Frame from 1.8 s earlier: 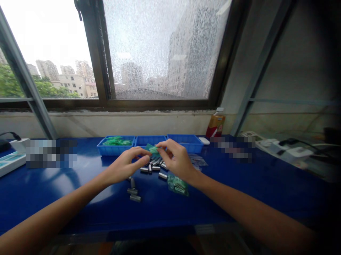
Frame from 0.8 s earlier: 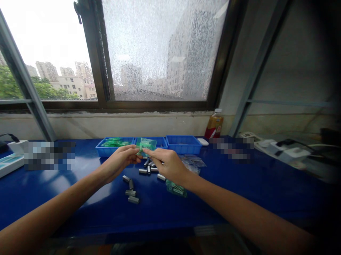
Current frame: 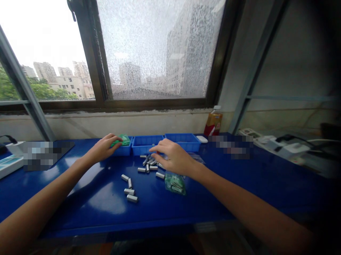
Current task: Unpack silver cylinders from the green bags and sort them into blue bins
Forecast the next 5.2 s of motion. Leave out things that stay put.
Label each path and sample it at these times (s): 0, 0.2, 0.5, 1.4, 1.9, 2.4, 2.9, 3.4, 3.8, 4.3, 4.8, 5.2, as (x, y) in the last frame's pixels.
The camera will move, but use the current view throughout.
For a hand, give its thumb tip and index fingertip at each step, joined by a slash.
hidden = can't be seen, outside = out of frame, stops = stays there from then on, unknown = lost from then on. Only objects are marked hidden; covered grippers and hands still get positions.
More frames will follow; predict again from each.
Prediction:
green plastic bag: (122, 140) (124, 141) (127, 144) (116, 142) (116, 142) (116, 142) hidden hidden hidden hidden hidden hidden
clear plastic bag: hidden hidden (170, 158) (146, 149) (152, 147) (165, 143) (177, 139) stops
silver cylinder: (142, 169) (142, 169) (142, 169) (142, 169) (142, 169) (143, 166) (146, 158) (146, 157) (147, 154) (161, 141) hidden hidden
left hand: (122, 143)/(124, 140) (125, 142)/(126, 137) (126, 143)/(129, 146) (142, 153)/(142, 153) (146, 169)/(149, 165) (141, 165)/(141, 166) (144, 160)/(145, 157) (145, 160)/(145, 156) (142, 153)/(143, 160) (141, 164)/(141, 161) (142, 157)/(142, 163) (145, 158)/(147, 155)
right hand: (154, 155)/(150, 153) (162, 147)/(158, 145) (171, 159)/(164, 151) (148, 160)/(149, 159) (157, 146)/(155, 145) (161, 145)/(162, 140) (148, 160)/(149, 160) (149, 153)/(151, 163) (148, 158)/(147, 156) (161, 141)/(164, 143) (149, 163)/(147, 156) (148, 159)/(151, 161)

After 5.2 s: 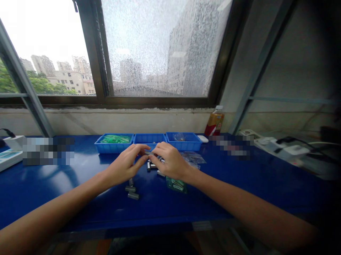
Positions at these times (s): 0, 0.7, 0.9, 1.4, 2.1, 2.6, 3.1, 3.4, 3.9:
silver cylinder: (149, 152) (152, 145) (163, 139) hidden hidden hidden hidden hidden hidden
silver cylinder: (149, 166) (149, 166) (147, 167) (143, 160) (147, 153) (147, 152) (159, 142) hidden hidden
silver cylinder: hidden hidden hidden hidden hidden hidden (150, 159) (148, 153) (147, 152)
left hand: (147, 156)/(149, 152) (145, 159)/(151, 160) (143, 166)/(148, 165) (143, 153)/(143, 159) (146, 155)/(147, 151) (144, 151)/(144, 160) (147, 162)/(148, 163) (144, 151)/(145, 150) (147, 154)/(148, 153)
right hand: (149, 157)/(152, 159) (155, 146)/(157, 150) (162, 140)/(165, 143) (149, 161)/(147, 154) (151, 151)/(155, 161) (150, 155)/(148, 154) (157, 145)/(159, 142) (149, 160)/(150, 153) (150, 154)/(151, 155)

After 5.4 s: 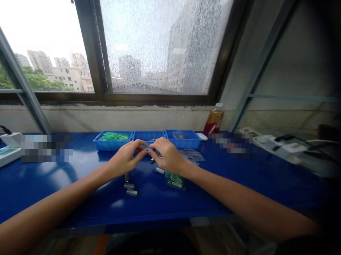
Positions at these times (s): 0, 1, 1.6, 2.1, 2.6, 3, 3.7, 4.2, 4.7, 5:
silver cylinder: (147, 148) (162, 136) hidden hidden hidden hidden hidden hidden hidden hidden
silver cylinder: hidden (143, 151) (140, 155) (146, 151) (147, 150) (147, 152) (147, 151) (147, 148) (158, 136) hidden
silver cylinder: hidden hidden hidden hidden hidden hidden hidden hidden (121, 169) (134, 155)
left hand: (145, 152)/(146, 148) (140, 156)/(141, 151) (139, 151)/(138, 154) (143, 148)/(142, 150) (143, 150)/(147, 148) (144, 151)/(147, 150) (144, 149)/(142, 154) (144, 149)/(146, 149) (117, 170)/(123, 166) (133, 156)/(132, 158)
right hand: (149, 152)/(150, 152) (161, 136)/(164, 138) (146, 158)/(146, 149) (146, 155)/(148, 153) (145, 155)/(147, 154) (145, 157)/(153, 156) (147, 155)/(148, 152) (146, 154)/(147, 147) (158, 136)/(162, 139) (151, 147)/(153, 143)

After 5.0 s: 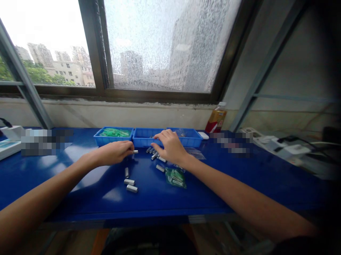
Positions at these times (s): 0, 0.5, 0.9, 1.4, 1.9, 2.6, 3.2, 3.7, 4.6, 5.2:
silver cylinder: (135, 152) (145, 151) (145, 151) (146, 147) (147, 151) (156, 137) hidden hidden hidden hidden
silver cylinder: (127, 172) (127, 172) (127, 172) (127, 172) (127, 172) (133, 165) (146, 153) (147, 148) (158, 132) hidden
silver cylinder: (132, 188) (132, 188) (132, 188) (132, 188) (132, 188) (132, 188) (132, 188) (132, 188) (138, 179) hidden
bunch of silver cylinders: (157, 154) (157, 154) (157, 154) (157, 154) (157, 154) (157, 154) (157, 154) (157, 154) (157, 154) (164, 159)
left hand: (134, 152)/(133, 155) (143, 150)/(140, 156) (143, 148)/(139, 157) (144, 148)/(144, 150) (144, 146)/(138, 157) (132, 164)/(130, 167) (144, 148)/(143, 156) (143, 147)/(143, 148) (150, 182)/(155, 160) (166, 164)/(166, 154)
right hand: (153, 145)/(155, 140) (151, 153)/(149, 152) (148, 153)/(148, 151) (147, 152)/(149, 149) (147, 153)/(147, 150) (154, 141)/(157, 137) (145, 156)/(149, 153) (146, 152)/(149, 149) (157, 132)/(162, 132) (155, 141)/(157, 138)

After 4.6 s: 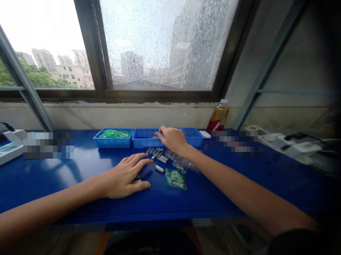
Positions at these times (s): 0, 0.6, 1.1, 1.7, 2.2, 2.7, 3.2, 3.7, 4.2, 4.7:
bunch of silver cylinders: (158, 154) (163, 161) (143, 164) (138, 165) stops
silver cylinder: hidden hidden hidden (148, 150) (148, 149) (147, 144) (158, 135) hidden hidden hidden
silver cylinder: hidden hidden hidden hidden hidden hidden (132, 154) (140, 148) (147, 149) (147, 146)
left hand: (149, 184)/(154, 162) (166, 165)/(166, 155) (147, 151)/(149, 149) (148, 152)/(148, 149) (145, 147)/(142, 156) (145, 147)/(145, 147) (128, 150)/(138, 151) (138, 148)/(143, 140) (145, 152)/(147, 146) (144, 145)/(141, 154)
right hand: (156, 133)/(161, 133) (154, 142)/(156, 139) (154, 162)/(152, 158) (150, 145)/(154, 156) (148, 152)/(150, 151) (148, 150)/(149, 144) (159, 134)/(161, 137) (147, 153)/(147, 144) (149, 146)/(151, 150) (148, 148)/(148, 146)

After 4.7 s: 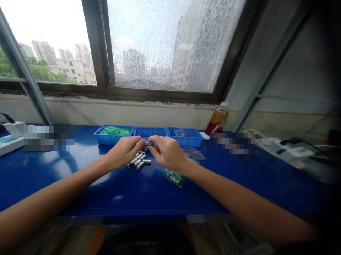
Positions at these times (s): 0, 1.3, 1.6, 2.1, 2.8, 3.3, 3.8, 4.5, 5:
silver cylinder: hidden hidden hidden hidden (141, 148) (144, 144) (156, 132) hidden hidden
silver cylinder: hidden hidden hidden hidden hidden hidden hidden (134, 154) (143, 149)
left hand: (145, 142)/(142, 150) (149, 145)/(149, 141) (147, 144)/(148, 142) (141, 150)/(139, 156) (138, 146)/(140, 146) (144, 146)/(145, 145) (142, 151)/(138, 152) (132, 156)/(132, 156) (142, 146)/(138, 155)
right hand: (149, 145)/(149, 143) (151, 147)/(150, 145) (150, 143)/(150, 145) (151, 141)/(153, 142) (142, 154)/(144, 148) (147, 145)/(148, 148) (158, 134)/(160, 138) (149, 146)/(151, 142) (144, 152)/(146, 149)

